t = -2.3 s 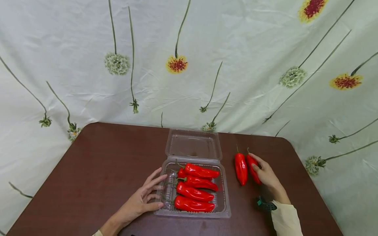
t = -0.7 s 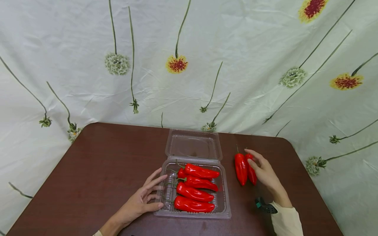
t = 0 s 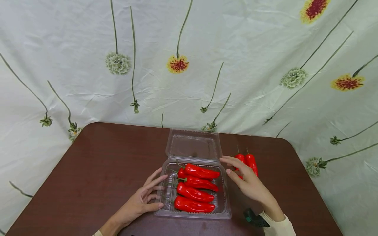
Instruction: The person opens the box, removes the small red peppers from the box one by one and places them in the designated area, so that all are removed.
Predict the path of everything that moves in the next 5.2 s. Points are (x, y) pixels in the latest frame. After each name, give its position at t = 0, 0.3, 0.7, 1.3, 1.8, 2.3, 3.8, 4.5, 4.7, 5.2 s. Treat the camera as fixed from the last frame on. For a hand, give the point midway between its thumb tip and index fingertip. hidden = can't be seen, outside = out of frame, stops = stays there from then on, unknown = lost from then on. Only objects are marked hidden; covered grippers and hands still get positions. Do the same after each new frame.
red pepper: (194, 206) (194, 206) (194, 206) (194, 206) (190, 206) (191, 205) (205, 192) (219, 180) (223, 175) (234, 169)
right hand: (215, 166) (201, 180) (192, 194) (184, 204) (181, 206) (178, 203) (195, 189) (209, 178) (213, 173) (224, 163)

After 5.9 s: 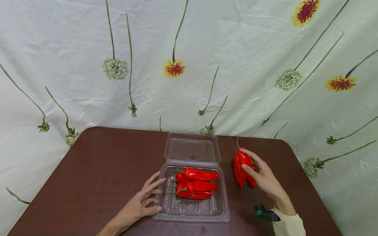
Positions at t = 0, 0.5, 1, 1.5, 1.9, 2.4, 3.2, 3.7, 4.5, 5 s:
red pepper: (247, 165) (256, 162) (261, 166) (263, 170) (262, 172) stops
right hand: (233, 158) (243, 154) (248, 156) (250, 158) (250, 161) stops

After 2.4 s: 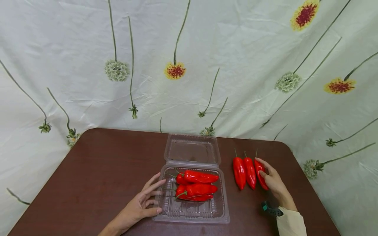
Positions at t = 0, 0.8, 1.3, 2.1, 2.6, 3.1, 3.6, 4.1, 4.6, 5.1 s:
right hand: (249, 164) (250, 165) (250, 165) (250, 165) (250, 165) (250, 163) (234, 161) (217, 168) (203, 179) (191, 190)

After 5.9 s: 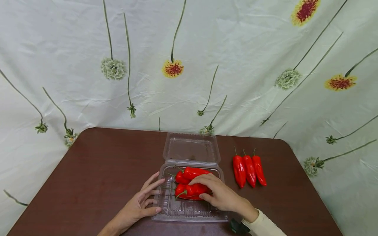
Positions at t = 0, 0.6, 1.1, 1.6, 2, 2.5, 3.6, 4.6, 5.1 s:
red pepper: (198, 189) (199, 185) (207, 180) (214, 177) (218, 176) (232, 168) (268, 163) (269, 170) (268, 171)
right hand: (186, 191) (188, 185) (196, 176) (202, 170) (207, 168) (222, 161) (259, 154) (261, 163) (260, 163)

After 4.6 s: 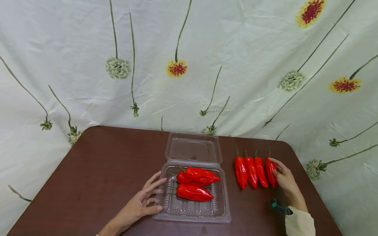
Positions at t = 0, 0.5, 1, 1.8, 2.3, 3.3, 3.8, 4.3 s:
right hand: (263, 164) (262, 165) (262, 164) (263, 164) (264, 162) (240, 158) (214, 170) (191, 186)

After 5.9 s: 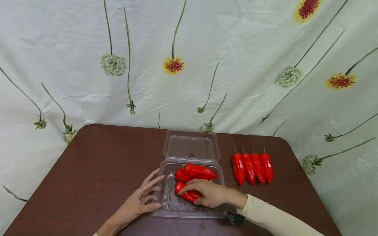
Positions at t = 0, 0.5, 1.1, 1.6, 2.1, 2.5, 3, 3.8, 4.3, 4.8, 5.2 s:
red pepper: (191, 193) (194, 193) (197, 196) (201, 192) (212, 187) (217, 184) (225, 180) (240, 188) (245, 202) (245, 207) (244, 206)
right hand: (180, 197) (183, 197) (187, 202) (188, 196) (195, 186) (200, 181) (209, 175) (227, 182) (233, 194) (232, 198) (232, 197)

